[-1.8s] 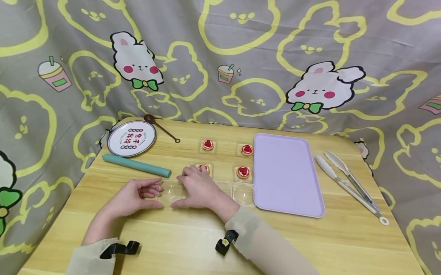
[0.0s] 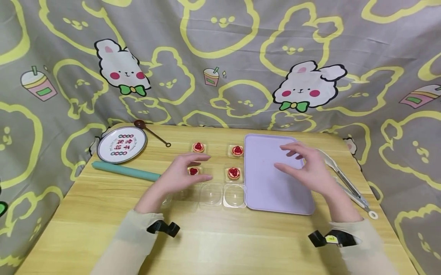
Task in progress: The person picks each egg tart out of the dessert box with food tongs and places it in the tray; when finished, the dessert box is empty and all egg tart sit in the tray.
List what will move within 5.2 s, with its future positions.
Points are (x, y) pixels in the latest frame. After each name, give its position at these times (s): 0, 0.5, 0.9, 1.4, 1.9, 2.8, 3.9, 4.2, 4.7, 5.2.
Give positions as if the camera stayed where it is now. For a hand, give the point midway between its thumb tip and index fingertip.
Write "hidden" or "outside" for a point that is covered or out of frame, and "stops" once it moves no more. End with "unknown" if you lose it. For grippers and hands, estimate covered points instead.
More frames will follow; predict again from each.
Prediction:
white-tipped metal food tongs: (341, 181) (341, 181) (341, 181) (341, 178) (341, 177) (341, 170) (284, 164) (276, 167) (269, 167) (265, 167)
left hand: (211, 168) (224, 168) (229, 170) (230, 172) stops
right hand: (280, 158) (310, 159) (325, 164) (335, 171) (336, 172) (337, 170) (277, 165) (267, 169) (260, 170) (258, 169)

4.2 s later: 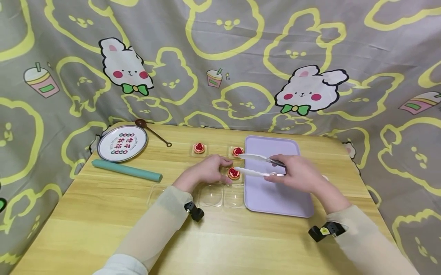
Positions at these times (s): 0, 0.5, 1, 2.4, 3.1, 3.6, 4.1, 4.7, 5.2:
white-tipped metal food tongs: (277, 169) (270, 169) (266, 168) (281, 160) (292, 150) (292, 151) (294, 151) (299, 148) (297, 144)
egg tart with red topping: (234, 174) (234, 174) (234, 173) (245, 160) (260, 146) stops
right hand: (268, 171) (262, 172) (259, 171) (273, 164) (285, 153) (284, 151) (286, 150) (291, 147) (288, 143)

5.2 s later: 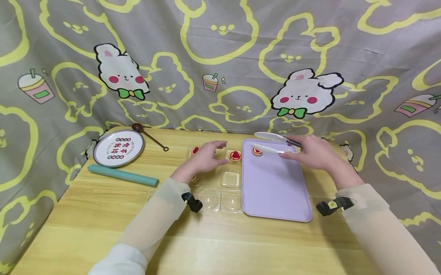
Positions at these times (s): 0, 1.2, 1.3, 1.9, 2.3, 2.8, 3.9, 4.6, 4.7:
white-tipped metal food tongs: (293, 147) (277, 150) (273, 150) (265, 148) (263, 146) (261, 148) (282, 145) (306, 149) (307, 150)
egg tart with red topping: (235, 156) (235, 156) (235, 156) (235, 156) (233, 154) (233, 153) (248, 144) (274, 145) (276, 146)
right hand: (284, 146) (267, 149) (265, 150) (257, 150) (256, 149) (257, 153) (274, 146) (300, 149) (302, 150)

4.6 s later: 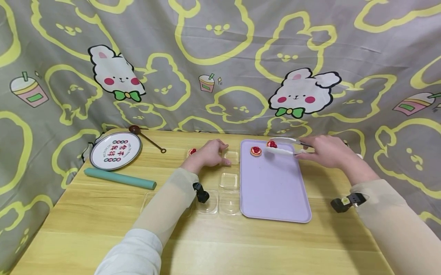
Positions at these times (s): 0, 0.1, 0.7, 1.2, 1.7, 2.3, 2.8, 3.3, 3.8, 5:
white-tipped metal food tongs: (304, 149) (306, 150) (311, 155) (311, 155) (315, 156) (304, 154) (288, 156) (273, 156) (256, 160) (220, 168)
egg tart with red topping: (271, 145) (274, 146) (280, 152) stops
left hand: (230, 154) (230, 154) (230, 154) (230, 154) (230, 154) (222, 152) (195, 164) (184, 177) stops
right hand: (298, 149) (301, 150) (305, 156) (306, 156) (307, 156) (298, 153) (278, 156) (263, 158) (244, 162) (212, 176)

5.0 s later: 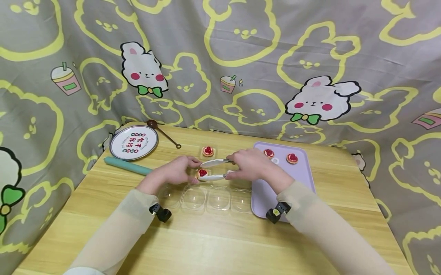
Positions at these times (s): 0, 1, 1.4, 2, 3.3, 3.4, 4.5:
white-tipped metal food tongs: (236, 167) (234, 167) (232, 167) (230, 168) (255, 162) (260, 162) (306, 175)
egg tart with red topping: (203, 173) (203, 172) (203, 173) (204, 174) (222, 163) (228, 162) (273, 172)
right hand: (228, 173) (227, 174) (226, 173) (225, 176) (246, 169) (252, 169) (297, 177)

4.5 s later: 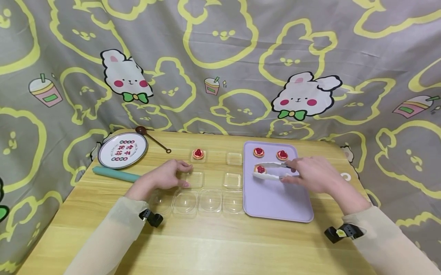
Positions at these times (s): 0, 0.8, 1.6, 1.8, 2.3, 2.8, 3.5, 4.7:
white-tipped metal food tongs: (294, 172) (293, 175) (294, 161) (290, 156) (277, 150) (257, 148) (232, 150) (223, 152)
left hand: (191, 178) (191, 177) (191, 157) (195, 151) (199, 153) (199, 157) stops
right hand: (284, 174) (285, 177) (285, 160) (281, 155) (268, 149) (249, 148) (223, 152) (216, 159)

